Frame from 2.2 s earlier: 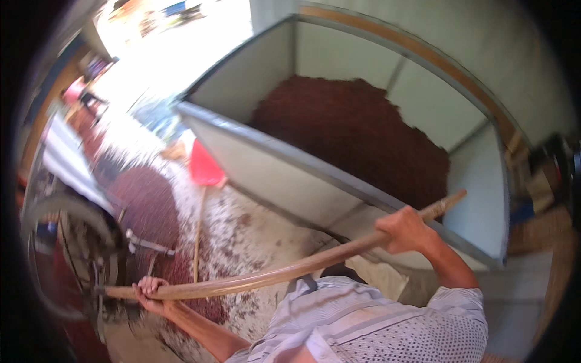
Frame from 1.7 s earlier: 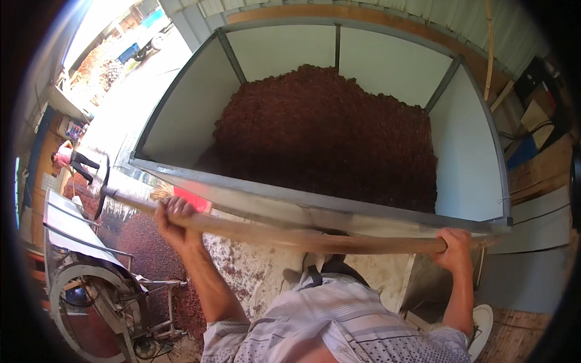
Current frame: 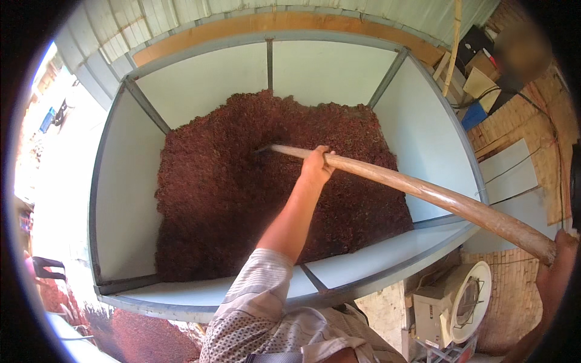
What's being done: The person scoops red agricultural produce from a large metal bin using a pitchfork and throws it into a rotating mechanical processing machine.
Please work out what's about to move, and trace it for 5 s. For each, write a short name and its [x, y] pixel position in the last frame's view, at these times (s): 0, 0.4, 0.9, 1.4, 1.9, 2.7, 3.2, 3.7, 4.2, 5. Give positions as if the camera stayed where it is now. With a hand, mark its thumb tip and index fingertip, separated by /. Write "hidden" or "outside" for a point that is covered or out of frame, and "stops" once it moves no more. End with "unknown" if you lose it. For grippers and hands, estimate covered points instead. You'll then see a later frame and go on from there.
wooden-handled pitchfork: [363, 169] [332, 170] [320, 198] [302, 201] [306, 205] [313, 224] [331, 245] [341, 290] [321, 339] outside
clump of red produce: hidden hidden hidden hidden [249, 108] [205, 122] [161, 165] [135, 344] outside hidden
left hand: [323, 148]/[327, 150] [309, 150]/[310, 152] [306, 175]/[306, 178] [290, 176]/[290, 179] [290, 176]/[290, 179] [286, 189]/[287, 194] [294, 214]/[295, 219] [305, 279]/[308, 283] [295, 342]/[298, 343] outside

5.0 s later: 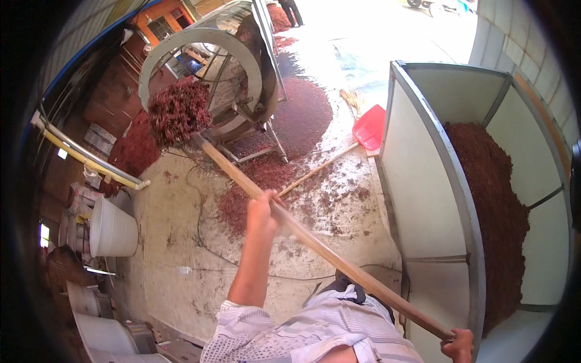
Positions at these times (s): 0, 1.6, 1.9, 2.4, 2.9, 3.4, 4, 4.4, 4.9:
wooden-handled pitchfork: [295, 227] [406, 299] [480, 302] [499, 314] [446, 356] [439, 344] [467, 328] [477, 302] [487, 283]
left hand: [276, 193]/[278, 195] [341, 224]/[338, 232] [449, 187]/[444, 198] [504, 270]/[502, 271] [468, 330]/[465, 332] [460, 320]/[456, 319] [472, 311]/[470, 311] [481, 290]/[480, 291] [492, 278]/[490, 277]
right hand: [446, 342]/[451, 338] outside unknown

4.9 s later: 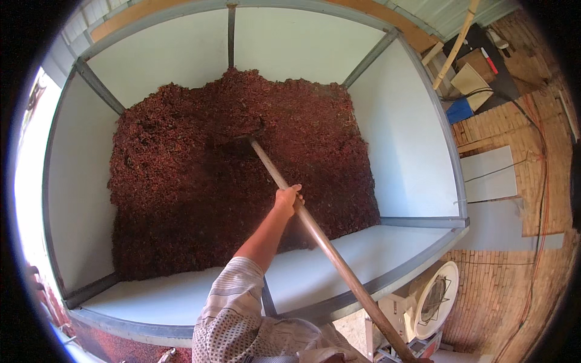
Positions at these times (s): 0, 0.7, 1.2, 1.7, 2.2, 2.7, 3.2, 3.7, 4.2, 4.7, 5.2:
wooden-handled pitchfork: [307, 219] [292, 194] [297, 203] [292, 219] [258, 235] [257, 274] [288, 333] [286, 343] outside outside outside
clump of red produce: hidden hidden [251, 92] [205, 84] [109, 137] [48, 215] hidden outside outside hidden hidden
left hand: [300, 186]/[298, 189] [283, 161]/[283, 165] [280, 164]/[280, 169] [263, 168]/[261, 172] [222, 191]/[224, 196] [216, 242]/[218, 249] [248, 333]/[252, 335] [276, 350]/[280, 352] outside outside outside
right hand: outside/[410, 362] [389, 347]/[392, 348] [392, 347]/[397, 350] [404, 337]/[409, 336] [415, 313]/[418, 309] [417, 299]/[421, 293] [440, 274]/[440, 269] [444, 245]/[443, 237] [436, 257]/[432, 245] [347, 353]/[342, 346] outside

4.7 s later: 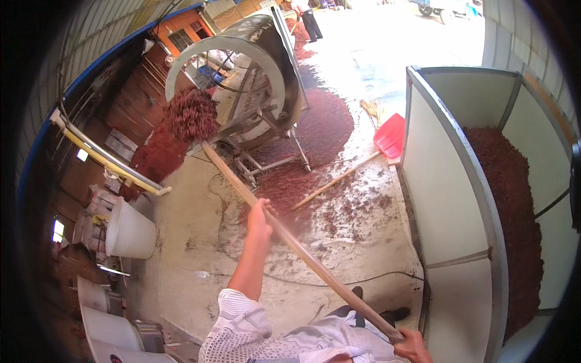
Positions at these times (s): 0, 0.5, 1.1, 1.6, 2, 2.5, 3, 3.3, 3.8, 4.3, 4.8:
wooden-handled pitchfork: [283, 232] [273, 198] [278, 195] [283, 195] [281, 196] [285, 195] [283, 198] [278, 191] [275, 188] [280, 189] [278, 191]
left hand: [269, 202]/[267, 207] [293, 206]/[293, 210] [323, 230]/[324, 233] [328, 230]/[326, 232] [326, 231]/[326, 234] [326, 232]/[325, 235] [329, 233]/[327, 235] [329, 232]/[327, 233] [330, 232]/[325, 232] [331, 231]/[328, 233] [328, 234]/[326, 236]
right hand: [392, 344]/[398, 338] [345, 309]/[350, 308] [356, 304]/[362, 303] [361, 302]/[366, 300] stops

